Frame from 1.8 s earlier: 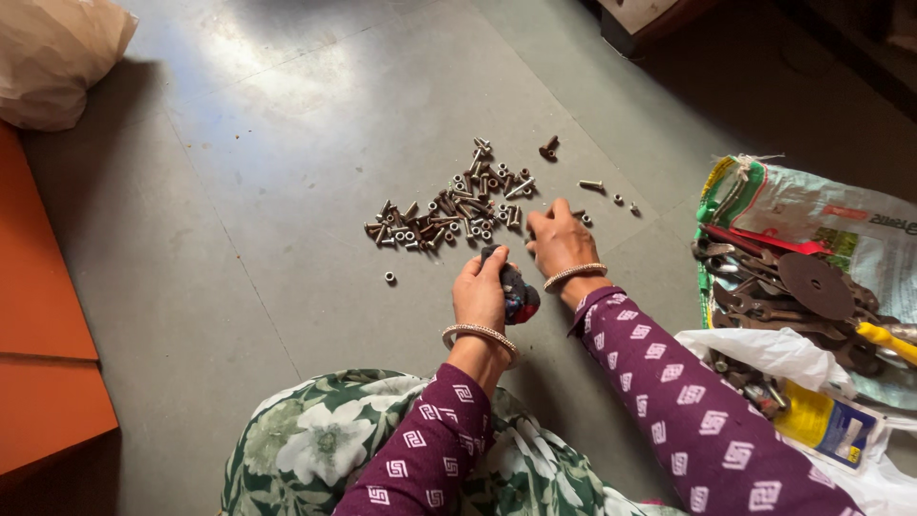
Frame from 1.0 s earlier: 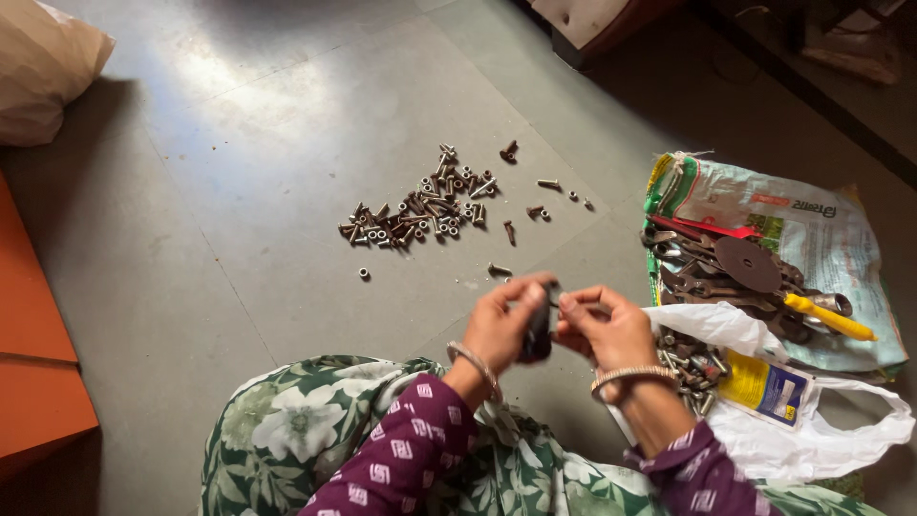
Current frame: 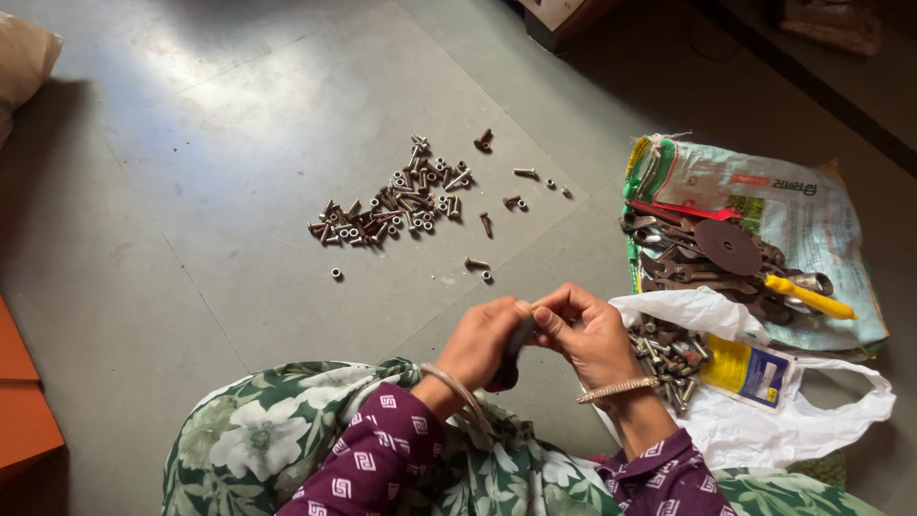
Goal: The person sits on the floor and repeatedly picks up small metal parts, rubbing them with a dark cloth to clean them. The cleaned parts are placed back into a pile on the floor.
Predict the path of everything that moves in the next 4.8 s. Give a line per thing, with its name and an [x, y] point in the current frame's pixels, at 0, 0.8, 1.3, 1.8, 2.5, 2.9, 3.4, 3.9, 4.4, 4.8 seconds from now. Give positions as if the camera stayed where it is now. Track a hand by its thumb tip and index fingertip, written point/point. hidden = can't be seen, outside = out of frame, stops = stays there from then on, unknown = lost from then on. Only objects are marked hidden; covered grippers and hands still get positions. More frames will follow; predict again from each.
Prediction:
dark patterned cloth: [510, 358] [498, 351] [501, 317] [485, 320] [504, 341] [499, 338] [504, 338] [496, 317] [499, 316] [482, 326]
small metal bolt: [527, 324] [531, 309] [527, 309] [530, 293] [519, 293] [515, 290] [526, 293] [515, 300] [515, 305] hidden
left hand: [519, 305]/[523, 334] [524, 298]/[527, 323] [521, 311]/[510, 306] [486, 265]/[497, 289] [519, 295]/[525, 310] [504, 283]/[520, 306] [514, 286]/[521, 304] [510, 291]/[492, 302] [515, 289]/[493, 305] [472, 270]/[486, 293]
right hand: [542, 311]/[538, 314] [539, 304]/[533, 296] [540, 306]/[537, 304] [540, 307]/[537, 296] [523, 297]/[531, 288] [517, 300]/[525, 288] [522, 299]/[526, 289] [517, 306]/[521, 299] [517, 310]/[520, 301] [601, 334]/[609, 333]

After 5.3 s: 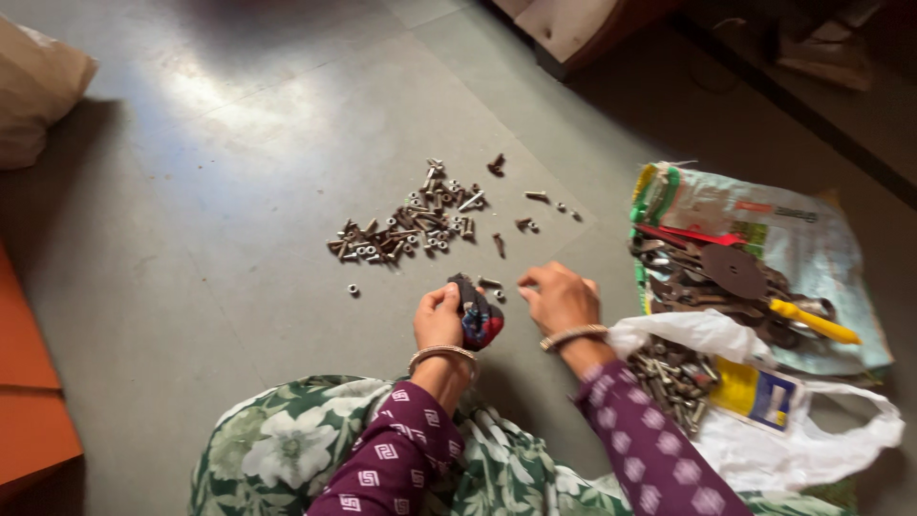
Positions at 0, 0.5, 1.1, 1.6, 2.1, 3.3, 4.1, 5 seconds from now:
dark patterned cloth: [477, 314] [467, 301] [531, 328] [513, 322] [518, 325] [507, 313] [519, 321] [503, 312]
silver bolt: [490, 282] [511, 255] [545, 306] [544, 308] [537, 301] [534, 283] [539, 284] [519, 286]
left hand: [451, 284]/[456, 287] [437, 288]/[446, 281] [527, 307]/[534, 297] [523, 298]/[536, 298] [524, 299]/[535, 290] [514, 284]/[513, 281] [519, 288]/[521, 285] [501, 278]/[499, 282]
right hand: [523, 293]/[523, 285] [512, 267]/[513, 264] [548, 311]/[545, 305] [545, 309]/[541, 308] [531, 306]/[531, 309] [539, 289]/[534, 281] [538, 289]/[537, 282] [525, 297]/[526, 288]

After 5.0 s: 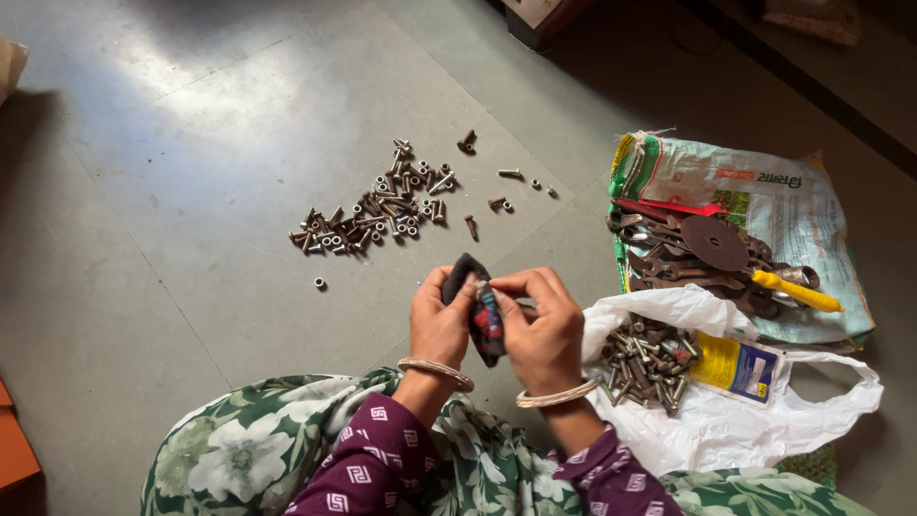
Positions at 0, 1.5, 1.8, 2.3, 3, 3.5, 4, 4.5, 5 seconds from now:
dark patterned cloth: [479, 308] [447, 295] [440, 280] [433, 280] [511, 320] [501, 336] [496, 331] stops
rusty brown bolt: [471, 228] [471, 228] [471, 228] [463, 220] [522, 313] [518, 329] [515, 315] [511, 312] [506, 309]
left hand: [474, 273]/[473, 277] [426, 267]/[413, 280] [427, 268]/[420, 270] [423, 261]/[422, 265] [510, 307]/[514, 304] [502, 307]/[511, 309] [510, 313]/[514, 307] [506, 301]/[505, 301] [510, 312]/[500, 306]
right hand: [497, 294]/[499, 284] [642, 340]/[645, 332] [546, 272]/[551, 267] [474, 228]/[484, 226] [532, 319]/[539, 316] [528, 326]/[530, 322] [526, 316]/[518, 323] [514, 312]/[521, 308] [523, 304]/[520, 300]

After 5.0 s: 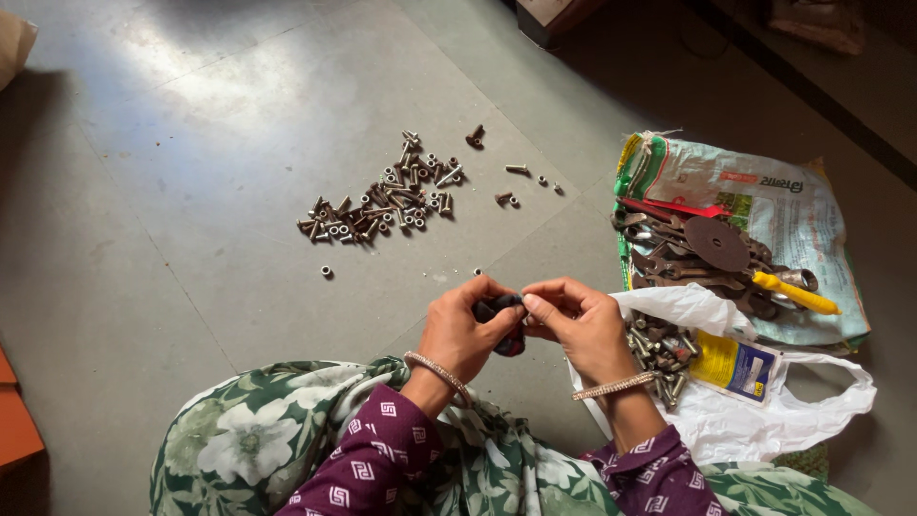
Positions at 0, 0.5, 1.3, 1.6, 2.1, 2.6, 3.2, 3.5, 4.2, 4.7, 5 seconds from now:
dark patterned cloth: [504, 324] [513, 325] [511, 334] [510, 339] [521, 334] [512, 345] [527, 335] [509, 316] [520, 333] [520, 332] [513, 314]
rusty brown bolt: [521, 304] hidden hidden hidden hidden [534, 309] [547, 301] [569, 295] [554, 298] stops
left hand: [521, 307]/[510, 301] [533, 316]/[523, 302] [534, 315]/[527, 309] [511, 300]/[511, 297] [532, 314]/[529, 306] [520, 306]/[523, 304] [534, 303]/[536, 298] [516, 289]/[517, 281] [531, 301]/[533, 295] [531, 299]/[533, 290] [514, 285]/[520, 277]
right hand: [533, 299]/[530, 295] [542, 300]/[536, 302] [543, 300]/[532, 311] [531, 309]/[524, 304] [549, 298]/[535, 310] [544, 320]/[542, 308] [560, 316]/[555, 303] [587, 301]/[584, 290] [555, 311]/[552, 299] [555, 311]/[552, 298] [569, 306]/[568, 294]

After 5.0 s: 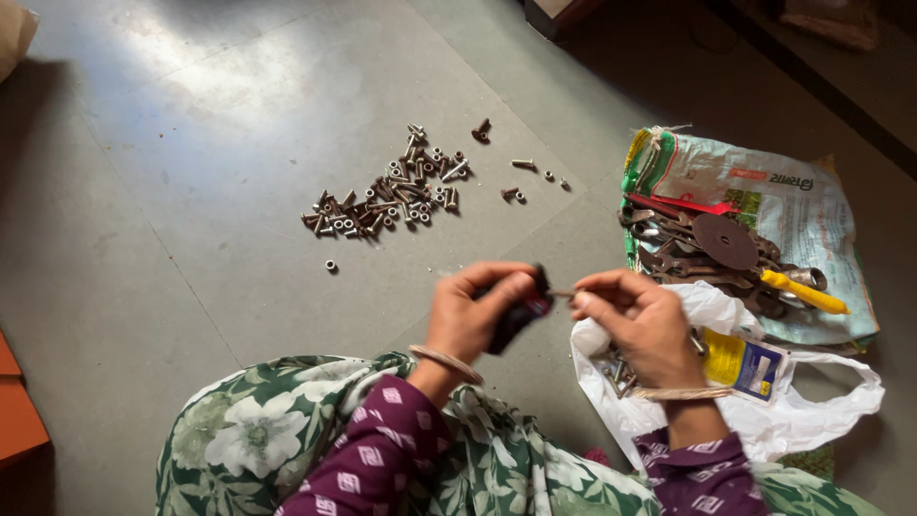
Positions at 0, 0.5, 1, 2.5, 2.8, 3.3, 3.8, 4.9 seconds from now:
dark patterned cloth: [521, 310] [518, 300] [512, 295] [524, 335] [530, 312] [513, 338] stops
rusty brown bolt: [562, 294] [550, 293] [546, 291] [550, 294] [559, 294] [533, 304] stops
left hand: [524, 279]/[529, 271] [523, 275]/[528, 265] [516, 269]/[520, 255] [536, 294]/[539, 297] [553, 310]/[551, 294] [526, 308]/[524, 308] [530, 301]/[530, 302] [533, 305]/[529, 301]
right hand: [579, 301]/[577, 289] [569, 303]/[565, 290] [564, 303]/[561, 292] [558, 294]/[551, 298] [571, 297]/[562, 295] [543, 310]/[544, 322] [547, 308]/[550, 306] [545, 304]/[552, 311]

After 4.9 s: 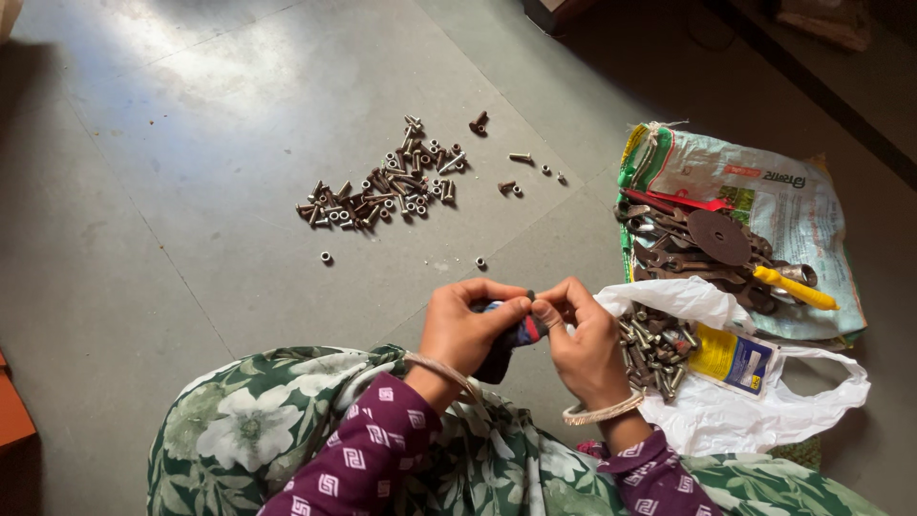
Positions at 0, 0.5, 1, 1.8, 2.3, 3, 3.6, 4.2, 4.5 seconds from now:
dark patterned cloth: [510, 335] [519, 333] [549, 349] [556, 354] [476, 306] [485, 262] [521, 308] [486, 297] [491, 293]
rusty brown bolt: [530, 297] [538, 295] [571, 311] [622, 311] hidden hidden hidden hidden hidden
small silver nut: [480, 262] [480, 262] [480, 262] [480, 262] [480, 262] [511, 252] [516, 269] [522, 288] [519, 284]
left hand: [524, 301]/[521, 298] [533, 300]/[530, 294] [561, 326]/[562, 315] [558, 334]/[567, 319] [456, 277]/[457, 272] [491, 253]/[493, 235] [519, 303]/[523, 297] [504, 299]/[507, 289] [509, 291]/[508, 276]
right hand: [537, 301]/[543, 307] [541, 301]/[544, 301] [580, 320]/[582, 317] [624, 334]/[629, 321] [527, 279]/[529, 272] [527, 258]/[517, 254] [544, 298]/[533, 300] [536, 292]/[528, 288] [527, 288]/[515, 278]

